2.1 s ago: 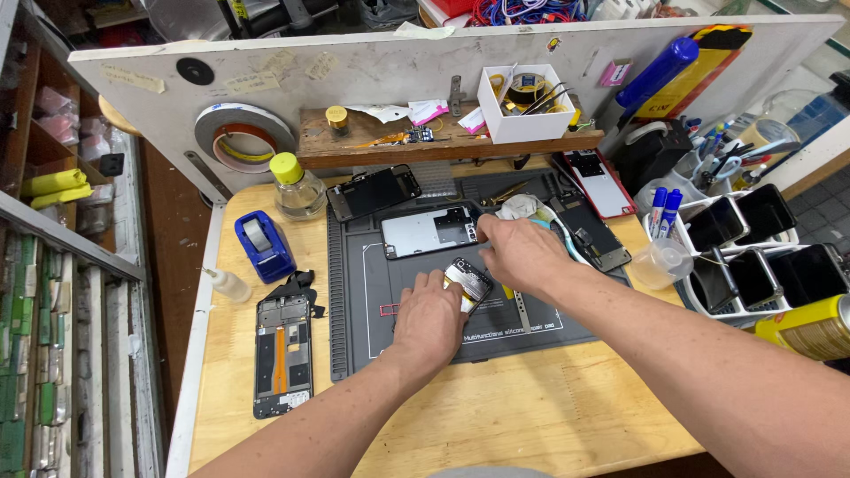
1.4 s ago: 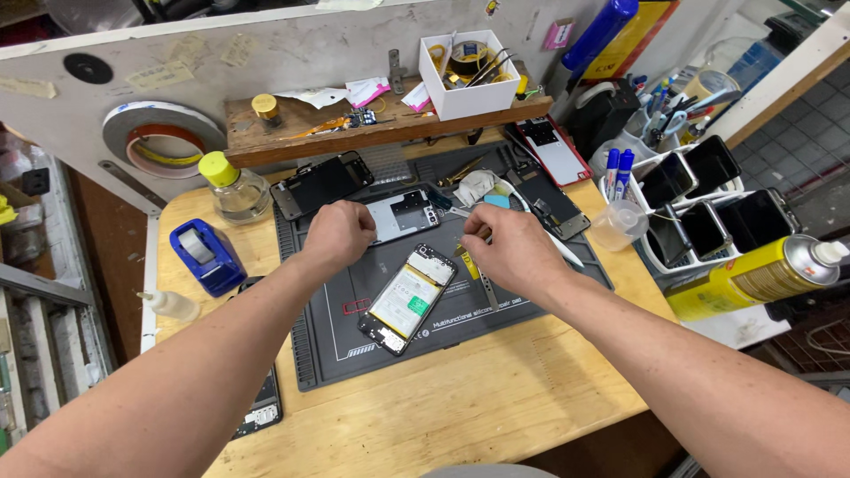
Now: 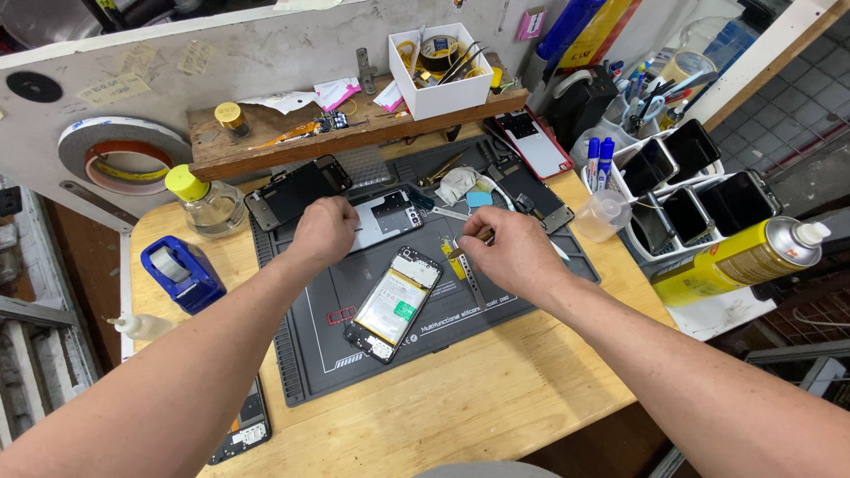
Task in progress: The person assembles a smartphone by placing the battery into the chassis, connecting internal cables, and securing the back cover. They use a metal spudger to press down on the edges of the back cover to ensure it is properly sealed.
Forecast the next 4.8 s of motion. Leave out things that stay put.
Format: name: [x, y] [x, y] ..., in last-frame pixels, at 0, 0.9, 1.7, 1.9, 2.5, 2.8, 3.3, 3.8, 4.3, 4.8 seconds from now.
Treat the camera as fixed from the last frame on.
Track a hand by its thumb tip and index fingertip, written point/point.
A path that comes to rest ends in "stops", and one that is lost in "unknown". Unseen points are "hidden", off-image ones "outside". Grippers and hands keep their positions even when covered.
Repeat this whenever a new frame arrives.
gold precision screwdriver: [483, 235] [481, 230] [458, 201] [459, 201] [461, 213] [451, 233] [449, 241] hidden hidden hidden
left hand: [352, 221]/[354, 220] [348, 221]/[345, 219] [389, 216]/[393, 206] unknown
right hand: [462, 242]/[468, 241] [465, 236]/[467, 230] [450, 197]/[450, 180] [451, 199]/[451, 182] [458, 209]/[455, 190] [457, 236]/[450, 221] [456, 243]/[446, 226] [445, 250]/[439, 236] [435, 249]/[448, 239] [443, 250]/[441, 235]

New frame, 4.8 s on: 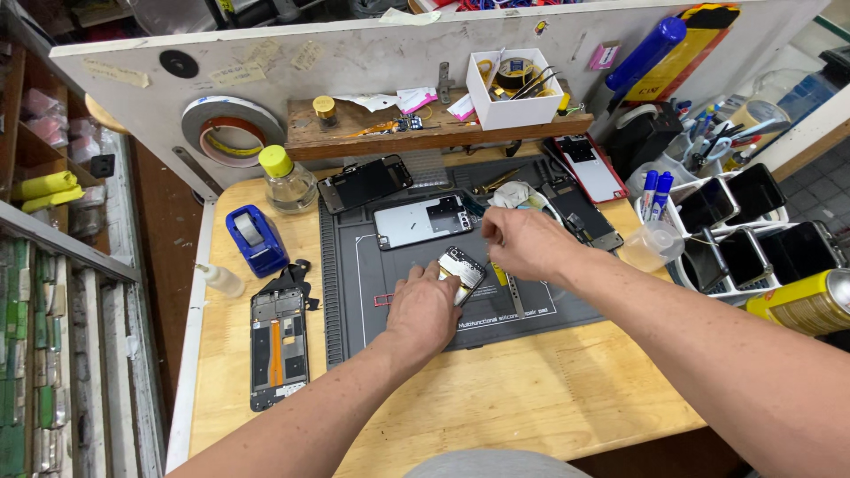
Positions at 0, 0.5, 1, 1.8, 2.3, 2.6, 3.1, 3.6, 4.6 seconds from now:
gold precision screwdriver: hidden hidden hidden [548, 274] hidden hidden hidden hidden [530, 266]
perforated metal spudger: [513, 289] [513, 289] [513, 289] [513, 289] [510, 271] [504, 267] [501, 260] [504, 263] [515, 263]
left hand: [454, 315]/[451, 286] [453, 315]/[449, 289] [453, 317]/[447, 293] [459, 310]/[452, 282] [390, 221]/[388, 211] [398, 224]/[399, 221] [399, 220]/[395, 218] [351, 262]/[346, 252] [393, 217]/[392, 208]
right hand: [486, 248]/[485, 234] [476, 241]/[488, 235] [482, 244]/[484, 236] [532, 276]/[543, 266] [511, 289]/[518, 277] [508, 288]/[518, 277] [507, 284]/[511, 275] [507, 285]/[512, 275] [532, 275]/[541, 272]

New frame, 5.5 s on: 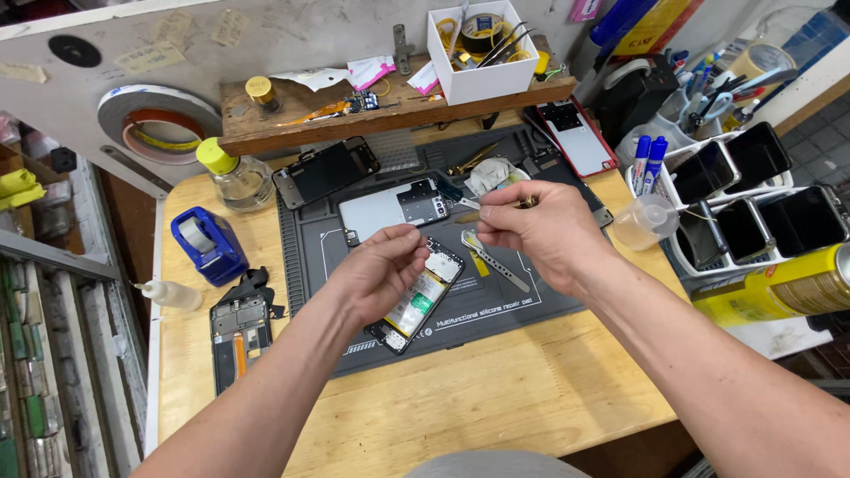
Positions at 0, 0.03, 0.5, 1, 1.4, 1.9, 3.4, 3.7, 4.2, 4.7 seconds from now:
gold precision screwdriver: [489, 212] [487, 211] [466, 196] [474, 194] [475, 197] [467, 205] [452, 218] [450, 223] stops
left hand: [413, 232]/[413, 229] [412, 231]/[412, 228] [407, 221]/[411, 220] [414, 222]/[416, 217] [415, 221]/[418, 217] [418, 232]/[420, 227] [405, 258]/[441, 211] [404, 266]/[438, 216] [405, 266]/[434, 216] [424, 270]/[399, 231]
right hand: [485, 206]/[484, 204] [481, 204]/[480, 202] [466, 184]/[473, 160] [477, 179]/[483, 159] [479, 185]/[485, 164] [460, 201]/[460, 179] [444, 216]/[443, 206] [439, 221]/[442, 215] [443, 227]/[441, 217] [446, 229]/[439, 220]

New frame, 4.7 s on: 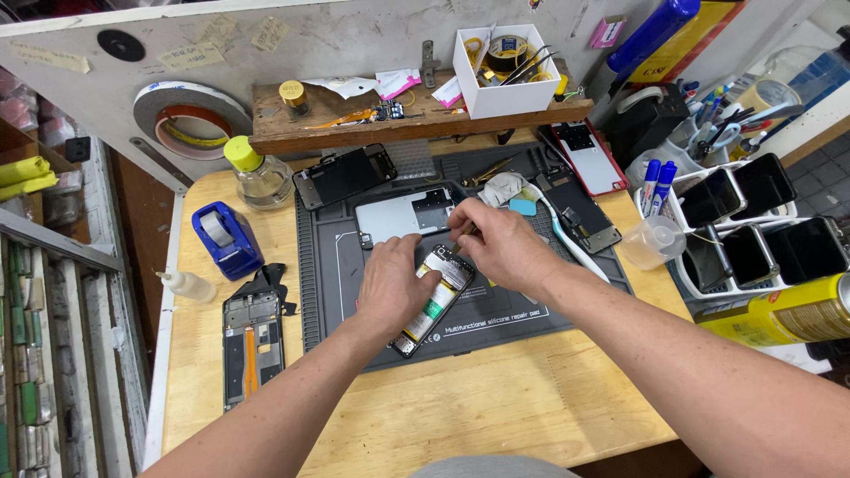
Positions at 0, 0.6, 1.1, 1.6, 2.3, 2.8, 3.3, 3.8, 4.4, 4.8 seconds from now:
phone back cover with pale gray interior: [408, 216] [408, 216] [408, 216] [408, 216] [412, 216] [417, 225] [433, 210] [444, 216] [442, 218] [409, 204]
gold precision screwdriver: [464, 232] hidden hidden hidden [498, 214] [508, 241] hidden hidden hidden hidden
left hand: [438, 277]/[416, 238] [442, 283]/[421, 253] [442, 284]/[421, 251] [443, 284]/[423, 252] [417, 233]/[404, 214] [376, 213]/[382, 203] [400, 206]/[392, 203] [413, 235]/[407, 231] [412, 229]/[402, 225] [368, 201]/[361, 200]
right hand: [463, 238]/[456, 229] [445, 243]/[455, 230] [455, 244]/[447, 233] [448, 240]/[441, 221] [488, 225]/[492, 216] [516, 251]/[521, 246] [473, 214]/[464, 207] [484, 207]/[474, 198] [486, 204]/[475, 199] [501, 217]/[494, 207]

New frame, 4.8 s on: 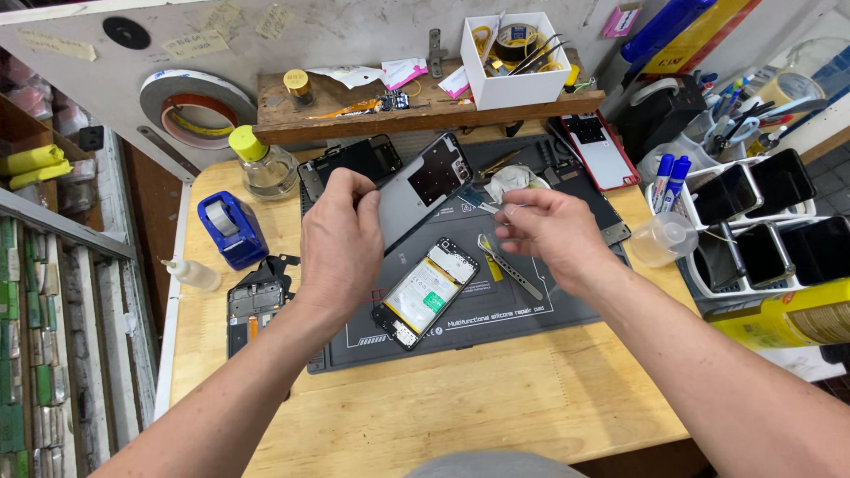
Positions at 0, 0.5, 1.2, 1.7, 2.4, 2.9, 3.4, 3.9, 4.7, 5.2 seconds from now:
open phone chassis with battery: [425, 293] [425, 293] [425, 293] [425, 293] [425, 293] [425, 293] [425, 293] [425, 293] [437, 288] [402, 224]
phone back cover with pale gray interior: [414, 194] [452, 198] [455, 228] [457, 232] [459, 236] [464, 248] [341, 198] [482, 285] [534, 266] [536, 265]
left hand: [373, 190]/[367, 189] [407, 204]/[398, 202] [409, 227]/[413, 232] [429, 255]/[430, 255] [423, 248]/[430, 255] [423, 245]/[427, 250] [303, 203]/[305, 202] [449, 287]/[450, 287] [443, 293]/[415, 267] [397, 232]/[388, 218]
right hand: [508, 208]/[502, 198] [500, 200]/[486, 195] [513, 191]/[506, 168] [514, 190]/[506, 173] [515, 192]/[507, 175] [516, 211]/[514, 191] [532, 283]/[530, 271] [497, 281]/[489, 274] [550, 258]/[541, 256] [549, 259]/[542, 260]

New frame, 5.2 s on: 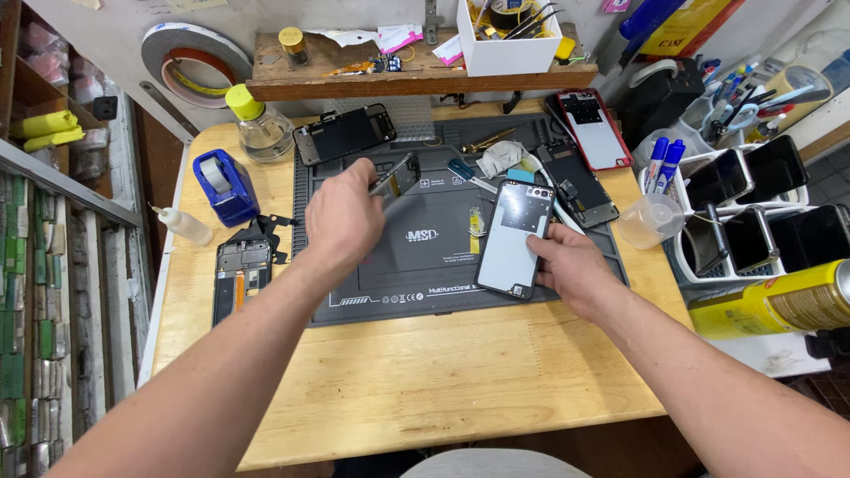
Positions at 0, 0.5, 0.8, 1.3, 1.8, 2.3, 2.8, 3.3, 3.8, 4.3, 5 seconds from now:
open phone chassis with battery: [382, 190] [365, 244] [389, 265] stops
phone back cover with pale gray interior: [515, 240] [576, 216] [535, 232] [482, 243] [484, 249] [487, 242] [488, 241] [485, 243] [473, 256] [472, 247] [480, 226]
tiny black button strip: hidden hidden hidden hidden hidden hidden [438, 332] [442, 330] [457, 252] [477, 238] [529, 171]
left hand: [378, 199]/[371, 185] [364, 233]/[360, 229] [391, 259]/[380, 248] [438, 334]/[439, 319] [443, 347]/[445, 320] [427, 328]/[433, 321] [427, 303]/[426, 300] [433, 334]/[430, 334] [453, 255]/[447, 247] [478, 240]/[468, 226] [456, 207]/[448, 210]
right hand: [531, 237]/[525, 238] [591, 220]/[583, 216] [552, 233]/[548, 229] [496, 239]/[492, 240] [499, 246]/[493, 245] [501, 240]/[497, 240] [502, 239]/[498, 239] [499, 240]/[496, 242] [498, 235]/[503, 226] [486, 243]/[480, 239] [534, 174]/[538, 170]

